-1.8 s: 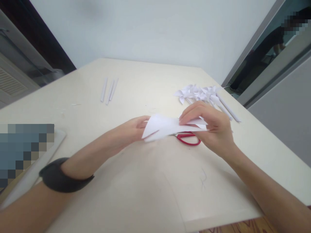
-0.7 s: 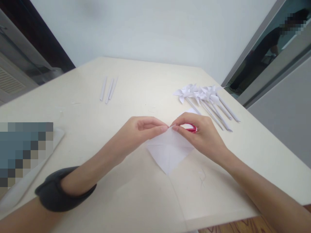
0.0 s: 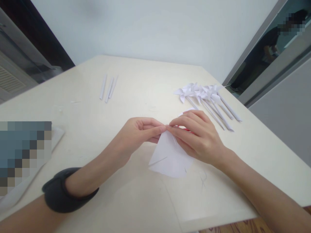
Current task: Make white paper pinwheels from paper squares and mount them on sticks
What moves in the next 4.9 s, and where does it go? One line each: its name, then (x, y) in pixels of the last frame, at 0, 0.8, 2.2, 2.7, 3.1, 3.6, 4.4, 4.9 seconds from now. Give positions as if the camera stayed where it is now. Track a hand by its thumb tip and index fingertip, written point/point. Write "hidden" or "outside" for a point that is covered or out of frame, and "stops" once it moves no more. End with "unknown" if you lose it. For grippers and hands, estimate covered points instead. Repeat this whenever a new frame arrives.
white paper square with diagonal slits: (172, 155) (170, 158) (174, 175) (154, 153) (152, 144) (163, 150) (164, 159) (168, 162)
left hand: (168, 127)/(170, 133) (169, 133)/(169, 136) (172, 135)/(171, 141) (162, 126)/(159, 130) (155, 120)/(152, 121) (166, 128)/(166, 133) (168, 137)/(170, 137) (167, 132)/(167, 138)
right hand: (177, 131)/(170, 132) (174, 132)/(177, 136) (174, 137)/(177, 138) (177, 126)/(175, 129) (165, 147)/(166, 146) (178, 133)/(177, 137) (176, 132)/(174, 134) (175, 130)/(171, 134)

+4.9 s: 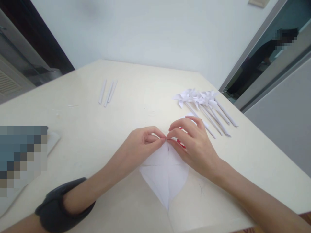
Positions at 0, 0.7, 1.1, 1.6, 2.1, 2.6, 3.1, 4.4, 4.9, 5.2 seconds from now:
white paper square with diagonal slits: (166, 168) (168, 164) (167, 163) (164, 159) (167, 172) (161, 187) (161, 176) (161, 144) (168, 158) (170, 164)
left hand: (166, 138)/(166, 144) (167, 137)/(165, 141) (170, 137)/(165, 144) (167, 137)/(165, 141) (171, 139)/(169, 148) (172, 146)/(172, 151) (169, 140)/(168, 146) (156, 127)/(153, 130) (170, 132)/(170, 145) (169, 137)/(169, 140)
right hand: (173, 135)/(170, 140) (173, 136)/(167, 136) (170, 137)/(171, 140) (171, 136)/(171, 141) (173, 145)/(171, 146) (175, 147)/(172, 151) (173, 140)/(172, 141) (177, 131)/(178, 135) (175, 135)/(177, 138) (176, 135)/(172, 138)

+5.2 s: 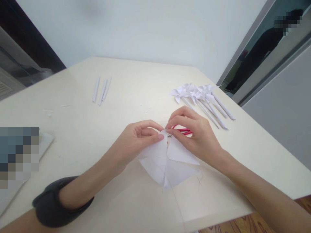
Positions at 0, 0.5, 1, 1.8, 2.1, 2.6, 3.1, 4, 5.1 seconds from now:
white paper square with diagonal slits: (167, 159) (166, 153) (170, 183) (161, 169) (161, 171) (160, 134) (170, 156) (151, 151) (160, 174)
left hand: (165, 133)/(165, 136) (162, 130)/(164, 135) (170, 144)/(166, 153) (165, 137)/(166, 140) (168, 140)/(165, 141) (148, 117)/(149, 125) (168, 144)/(168, 142) (160, 128)/(164, 133) (168, 140)/(167, 145)
right hand: (171, 130)/(168, 134) (175, 131)/(166, 135) (171, 143)/(170, 145) (168, 136)/(169, 136) (170, 136)/(171, 139) (174, 128)/(176, 131) (173, 132)/(167, 130) (173, 131)/(157, 135) (172, 142)/(169, 145)

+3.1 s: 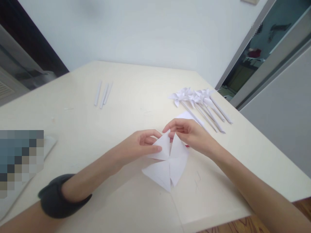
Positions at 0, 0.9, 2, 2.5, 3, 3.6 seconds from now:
white paper square with diagonal slits: (168, 159) (151, 154) (158, 176) (156, 172) (158, 173) (155, 164)
left hand: (167, 147)/(166, 145) (159, 132)/(162, 136) (166, 144)/(166, 148) (164, 140)/(165, 141) (165, 142)/(163, 142) (157, 134)/(156, 133)
right hand: (172, 136)/(165, 134) (172, 135)/(156, 138) (170, 145)/(167, 148) (166, 139)/(167, 139) (170, 138)/(168, 142) (177, 137)/(180, 138)

